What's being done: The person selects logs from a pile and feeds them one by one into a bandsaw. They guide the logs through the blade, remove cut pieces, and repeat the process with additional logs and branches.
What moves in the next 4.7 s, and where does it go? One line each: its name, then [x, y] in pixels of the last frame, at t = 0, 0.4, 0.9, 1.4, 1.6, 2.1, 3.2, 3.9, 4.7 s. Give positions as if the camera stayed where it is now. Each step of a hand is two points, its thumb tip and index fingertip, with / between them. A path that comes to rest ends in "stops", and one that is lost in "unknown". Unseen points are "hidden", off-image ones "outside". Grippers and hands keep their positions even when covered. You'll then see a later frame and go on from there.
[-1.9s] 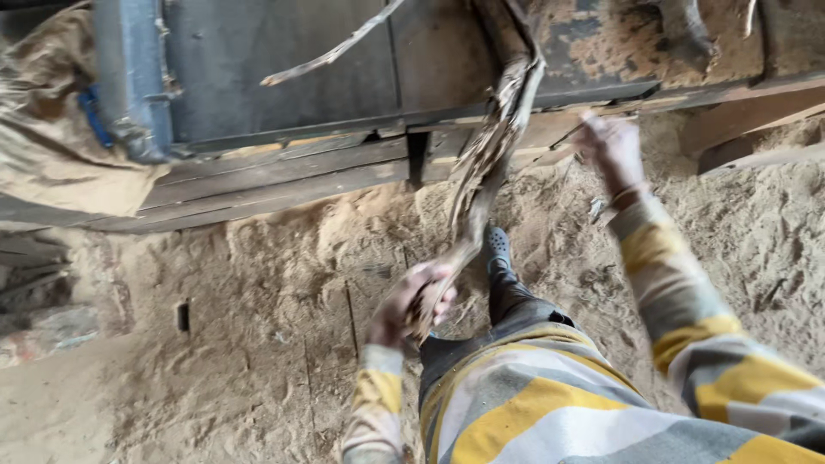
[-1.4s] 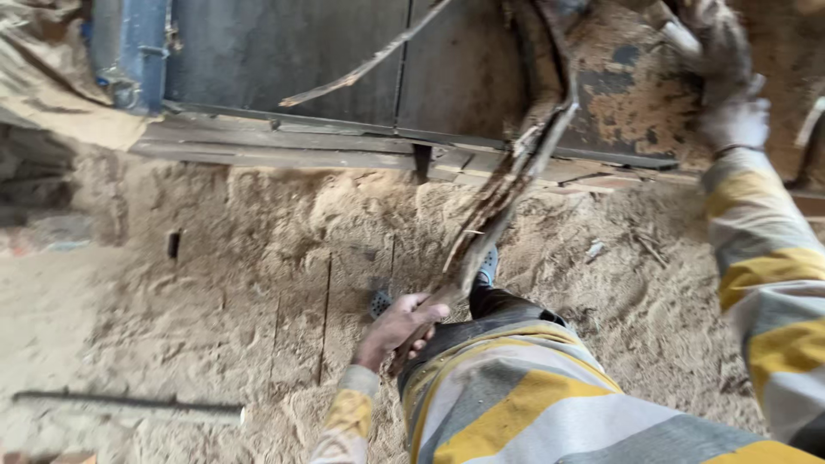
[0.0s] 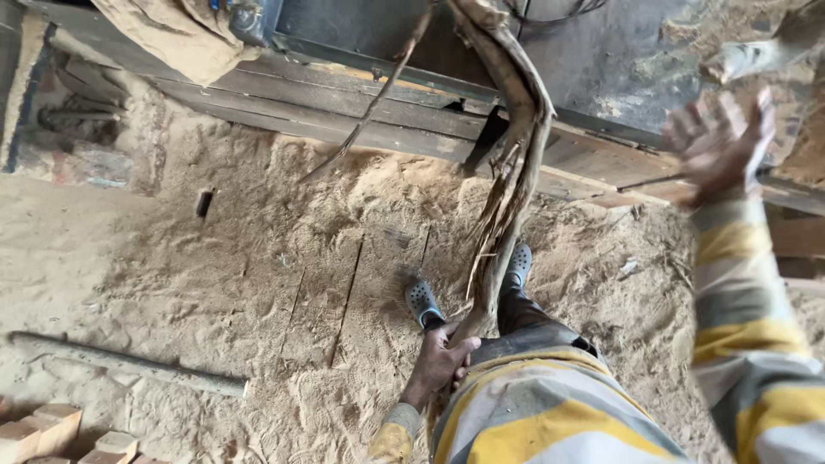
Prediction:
splintered branch with side twig: [522, 135] [540, 84] [587, 56] [588, 43] [586, 41] [600, 38] [470, 19] outside hidden
short gnarled log: [771, 52] [771, 52] [771, 52] [771, 52] [771, 52] [771, 52] [771, 52] [795, 25] [563, 72]
left hand: [478, 341]/[471, 324] [536, 232]/[538, 239] [577, 185]/[578, 203] [575, 166]/[579, 184] [574, 156]/[579, 173] [578, 137]/[580, 158] [456, 63]/[463, 83] [538, 138]/[533, 133] [541, 154]/[514, 138]
right hand: [769, 86]/[730, 84] [666, 139]/[641, 134] [580, 169]/[597, 135] [576, 149]/[595, 114] [578, 143]/[598, 106] [581, 120]/[598, 84] [525, 167]/[521, 153] [713, 22]/[733, 56] [531, 182]/[502, 185]

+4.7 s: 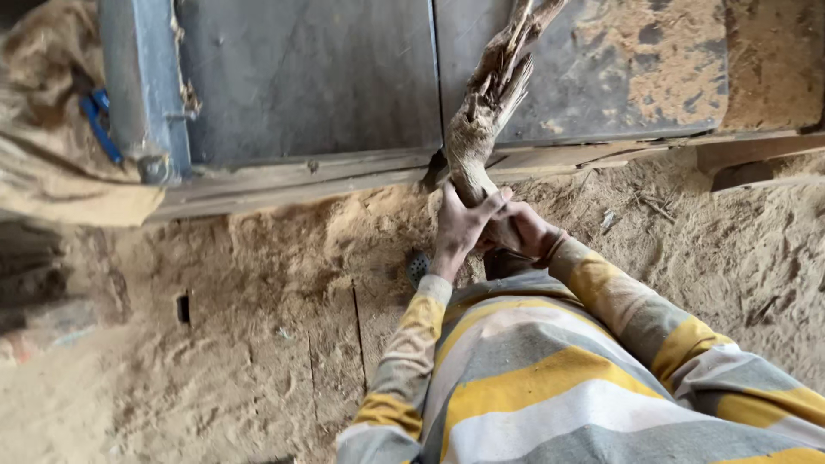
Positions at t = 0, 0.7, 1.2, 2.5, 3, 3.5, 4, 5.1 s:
short gnarled log: [490, 103] [508, 83] [424, 56] [419, 70] [479, 100] [451, 51] [486, 30] outside
left hand: [498, 194]/[464, 174] [421, 169]/[393, 124] [345, 163]/[309, 130] [353, 170]/[319, 139] [384, 133]/[353, 89] [529, 133]/[506, 128] [572, 98]/[544, 109] [562, 3]/[525, 24]
right hand: [496, 214]/[469, 220] [609, 119]/[638, 63] [556, 140]/[569, 113] [562, 157]/[582, 127] [607, 131]/[629, 116] [597, 162]/[573, 155] [597, 179]/[583, 122] [584, 80]/[575, 40]

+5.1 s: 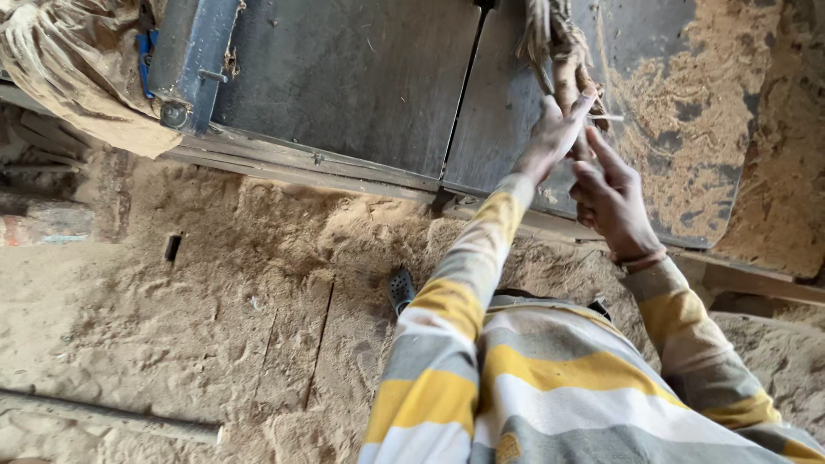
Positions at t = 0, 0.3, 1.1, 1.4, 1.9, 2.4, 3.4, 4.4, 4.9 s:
short gnarled log: [562, 45] [587, 50] hidden hidden hidden hidden hidden hidden hidden
long thick pale log: hidden hidden hidden outside [750, 161] [607, 216] [463, 253] [441, 239] [444, 233]
left hand: [592, 93]/[558, 100] [540, 173]/[524, 166] [569, 224]/[559, 204] [564, 238]/[554, 218] [638, 254]/[600, 231] [478, 353]/[479, 336] outside/[355, 407] [340, 438]/[334, 376] [336, 444]/[332, 378]
right hand: [582, 169]/[587, 130] [614, 142]/[599, 118] unknown

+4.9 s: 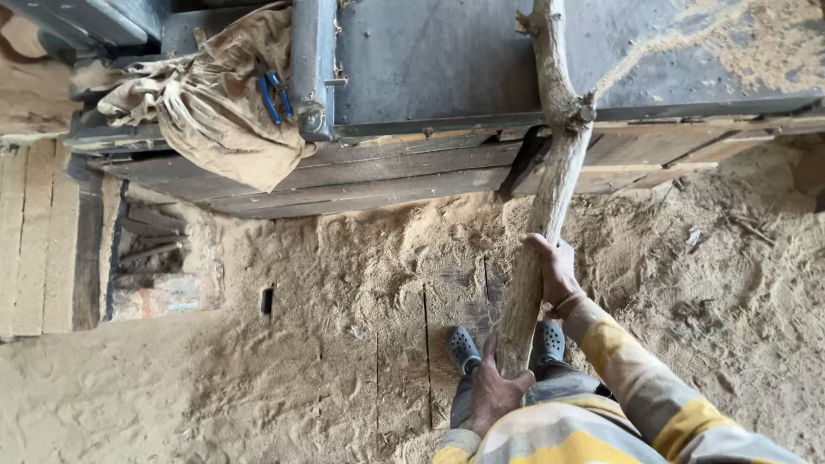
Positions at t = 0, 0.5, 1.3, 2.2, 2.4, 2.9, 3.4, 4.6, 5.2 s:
long thick pale log: [565, 155] [568, 135] [560, 96] [538, 46] [534, 42] outside [508, 3] [591, 34] [581, 75]
left hand: [527, 378]/[493, 329] [543, 351]/[508, 309] [552, 273]/[521, 253] [525, 206]/[504, 183] [517, 188]/[492, 172] [514, 113]/[483, 103] [507, 91]/[476, 91] [657, 159]/[595, 108] [611, 233]/[572, 180]
right hand: [526, 239]/[528, 238] [536, 216]/[536, 216] [524, 236]/[524, 235] [502, 164]/[507, 171] [508, 164]/[516, 178] [502, 103]/[518, 133] [499, 75]/[506, 108] [628, 129]/[616, 111] [591, 220]/[612, 162]

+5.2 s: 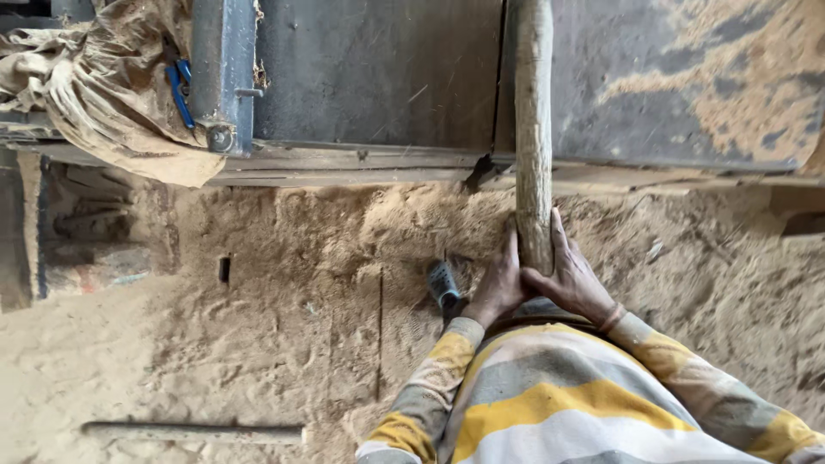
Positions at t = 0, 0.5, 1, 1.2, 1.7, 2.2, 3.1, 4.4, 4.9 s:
long thick pale log: [534, 110] [518, 101] [519, 56] [519, 50] [520, 42] [513, 9] outside hidden hidden
long thin knobby branch: hidden hidden hidden hidden hidden hidden hidden outside [794, 26]
left hand: [546, 278]/[514, 219] [518, 245]/[503, 183] [502, 198]/[499, 144] [497, 174]/[494, 131] [509, 120]/[489, 87] [509, 39]/[485, 25] [626, 174]/[622, 124] outside outside
right hand: [523, 270]/[557, 207] [498, 221]/[542, 173] [498, 167]/[551, 122] [493, 143]/[549, 96] [520, 119]/[549, 82] [549, 171]/[559, 137] outside outside outside

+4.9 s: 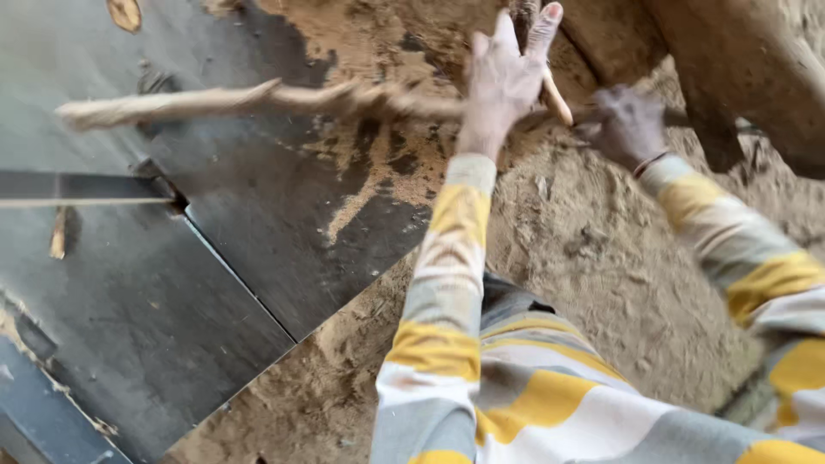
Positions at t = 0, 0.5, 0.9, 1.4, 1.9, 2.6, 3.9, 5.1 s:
crooked forked branch: [539, 52] [511, 53] [511, 53] [511, 53] [511, 53] hidden hidden hidden
long thin knobby branch: [387, 103] [396, 154] [401, 160] [372, 290] [385, 384] outside outside [249, 398]
left hand: [542, 36]/[531, 29] [517, 179]/[498, 153] [485, 210]/[442, 165] [538, 333]/[526, 300] [490, 432]/[483, 412] outside outside outside
right hand: [583, 127]/[600, 96] [614, 179]/[629, 150] [543, 259]/[559, 252] [438, 267]/[453, 253] [410, 361]/[415, 360] outside [358, 458]/[353, 454] [254, 420]/[267, 424]

